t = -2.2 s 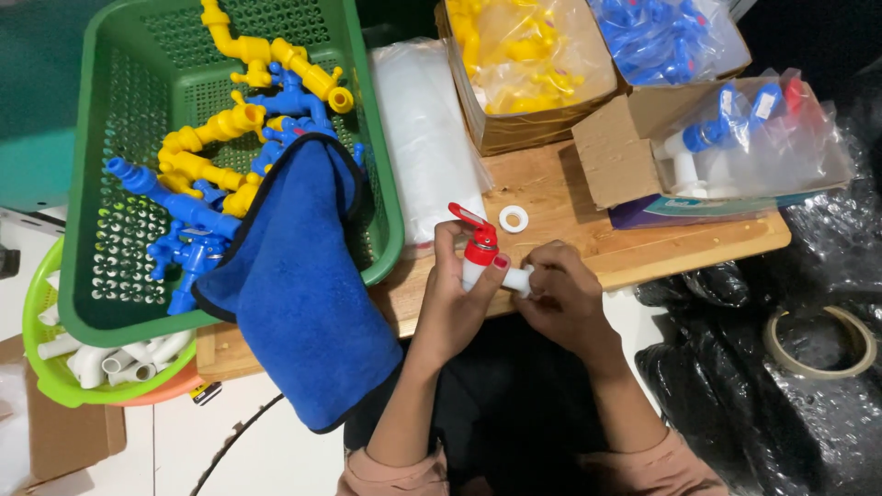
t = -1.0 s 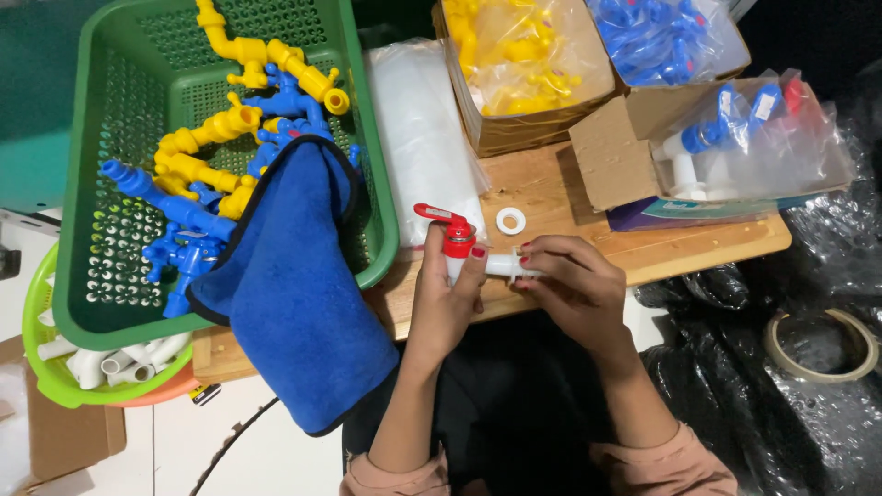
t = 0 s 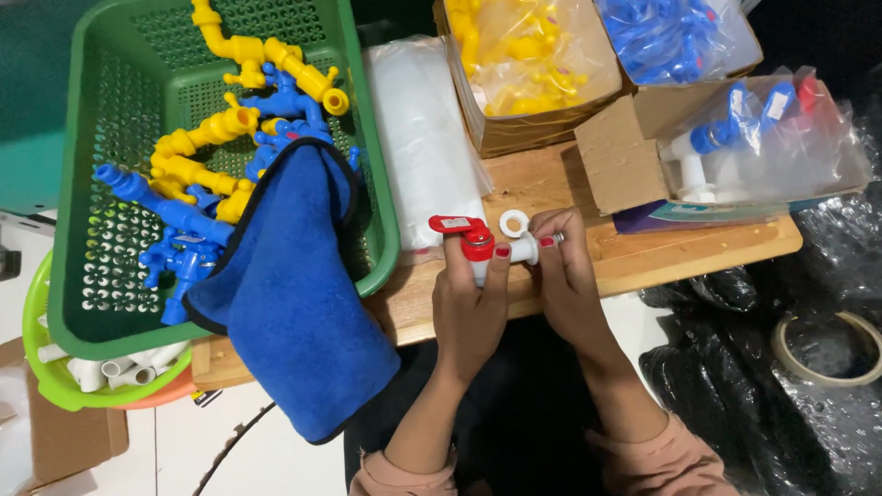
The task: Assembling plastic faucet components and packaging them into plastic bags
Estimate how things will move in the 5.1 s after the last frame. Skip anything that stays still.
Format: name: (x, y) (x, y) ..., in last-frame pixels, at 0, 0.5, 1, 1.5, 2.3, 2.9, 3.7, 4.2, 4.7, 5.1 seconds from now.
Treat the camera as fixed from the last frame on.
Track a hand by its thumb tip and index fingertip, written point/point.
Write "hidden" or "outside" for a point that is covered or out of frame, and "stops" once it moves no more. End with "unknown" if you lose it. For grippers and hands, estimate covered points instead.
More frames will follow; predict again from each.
white faucet with red handle: (484, 252) (480, 255) (476, 280) (480, 284) (484, 287) (479, 305) outside outside (380, 428) (446, 330)
blue cloth with black trim: (295, 289) (295, 289) (295, 289) (295, 289) (295, 289) (295, 289) (295, 289) (388, 307) (524, 359) (638, 403)
clear plastic washer: (558, 238) (555, 246) (554, 233) (553, 220) (546, 206) stops
left hand: (503, 248)/(469, 225) (498, 253)/(461, 225) (497, 283)/(479, 284) (497, 286)/(489, 275) (500, 288)/(489, 272) (497, 301)/(489, 280) outside/(189, 489) outside/(225, 477) (388, 454)/(395, 400) (460, 337)/(460, 315)
right hand: (543, 236)/(538, 239) (534, 251)/(545, 245) (539, 221)/(540, 199) (549, 230)/(539, 197) (544, 223)/(536, 177) (540, 225)/(539, 179) (408, 336)/(402, 307) (453, 327)/(462, 279) unknown

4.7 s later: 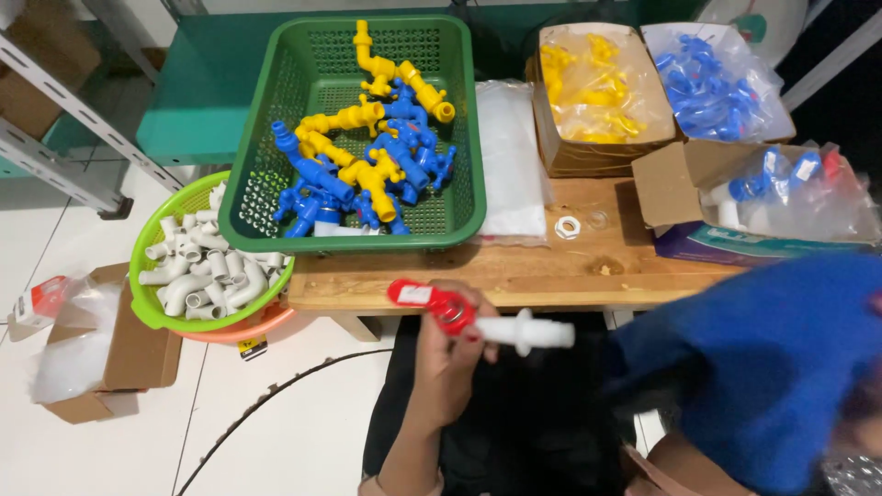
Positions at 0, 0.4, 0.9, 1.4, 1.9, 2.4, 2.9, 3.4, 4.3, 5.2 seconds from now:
white faucet with red handle: (466, 320) (514, 280) (503, 255) (519, 258) (519, 236) (543, 248) (533, 248) stops
blue cloth with black trim: (576, 307) (664, 359) (604, 296) (591, 293) (572, 281) (590, 281) (588, 281) (581, 289) (583, 278) (587, 274)
left hand: (474, 330)/(475, 309) (527, 282)/(525, 274) (516, 256)/(517, 258) (531, 261)/(531, 249) (532, 238)/(530, 229) (552, 259)/(552, 258) (548, 252)/(547, 252) (544, 256)/(544, 253) (539, 250)/(541, 246) (539, 253)/(546, 252)

